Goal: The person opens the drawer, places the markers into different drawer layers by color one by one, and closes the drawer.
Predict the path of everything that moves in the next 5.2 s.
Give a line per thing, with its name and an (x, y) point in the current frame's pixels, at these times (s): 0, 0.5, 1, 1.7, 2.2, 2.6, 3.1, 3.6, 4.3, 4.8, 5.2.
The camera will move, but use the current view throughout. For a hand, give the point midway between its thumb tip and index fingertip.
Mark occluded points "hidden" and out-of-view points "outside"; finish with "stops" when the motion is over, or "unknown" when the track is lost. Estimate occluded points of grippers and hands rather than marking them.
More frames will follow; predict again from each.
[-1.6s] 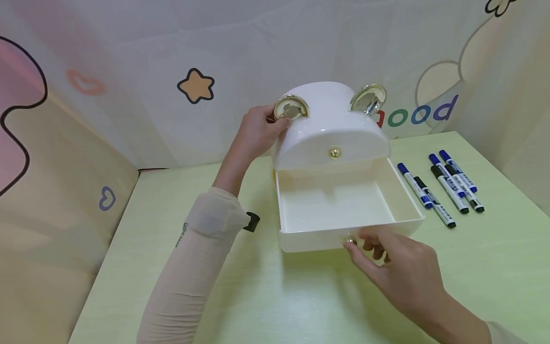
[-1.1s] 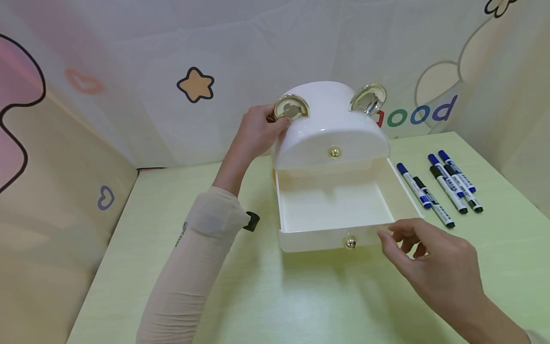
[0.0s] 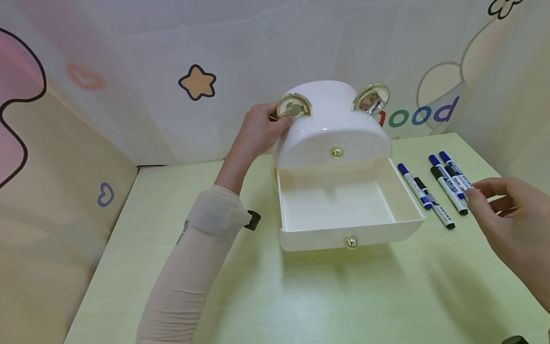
blue whiteboard marker: (415, 186) (415, 186) (415, 186) (415, 186) (411, 182) (409, 180) (409, 180) (410, 182) (421, 175) (430, 159) (435, 148)
right hand: (461, 190) (462, 187) (441, 186) (416, 186) (408, 187) (407, 187) (407, 188) (410, 190) (417, 187) (427, 170) (431, 159)

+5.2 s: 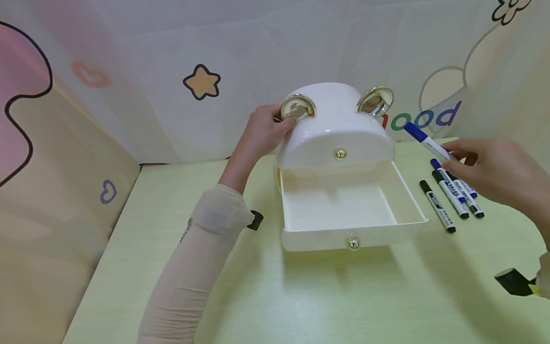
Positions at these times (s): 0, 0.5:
blue whiteboard marker: (438, 151) (410, 154)
right hand: (434, 162) (413, 164)

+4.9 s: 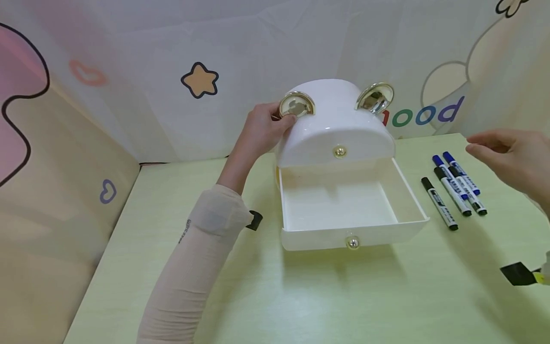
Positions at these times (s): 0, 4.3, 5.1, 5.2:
blue whiteboard marker: (462, 173) hidden (470, 142) (465, 137)

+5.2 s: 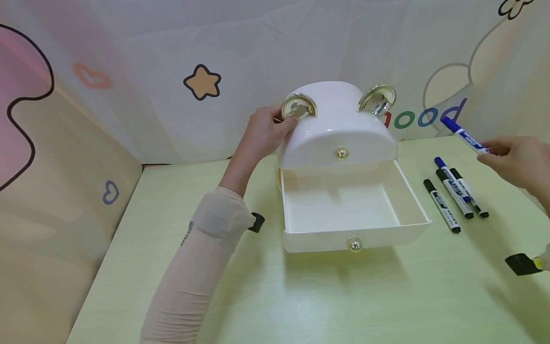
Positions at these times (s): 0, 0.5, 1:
blue whiteboard marker: (467, 139) (456, 128) hidden
right hand: (471, 155) (458, 146) unknown

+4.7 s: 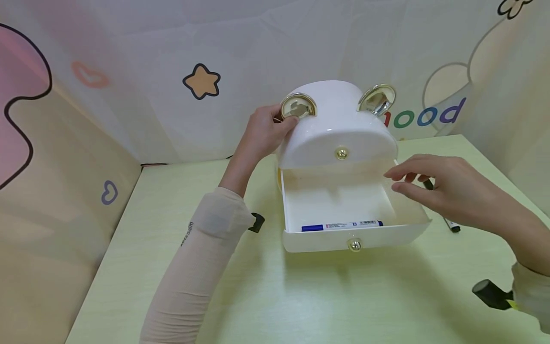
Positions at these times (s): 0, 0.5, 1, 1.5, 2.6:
right hand: (388, 184) (420, 171) (438, 158) (455, 148) (475, 148)

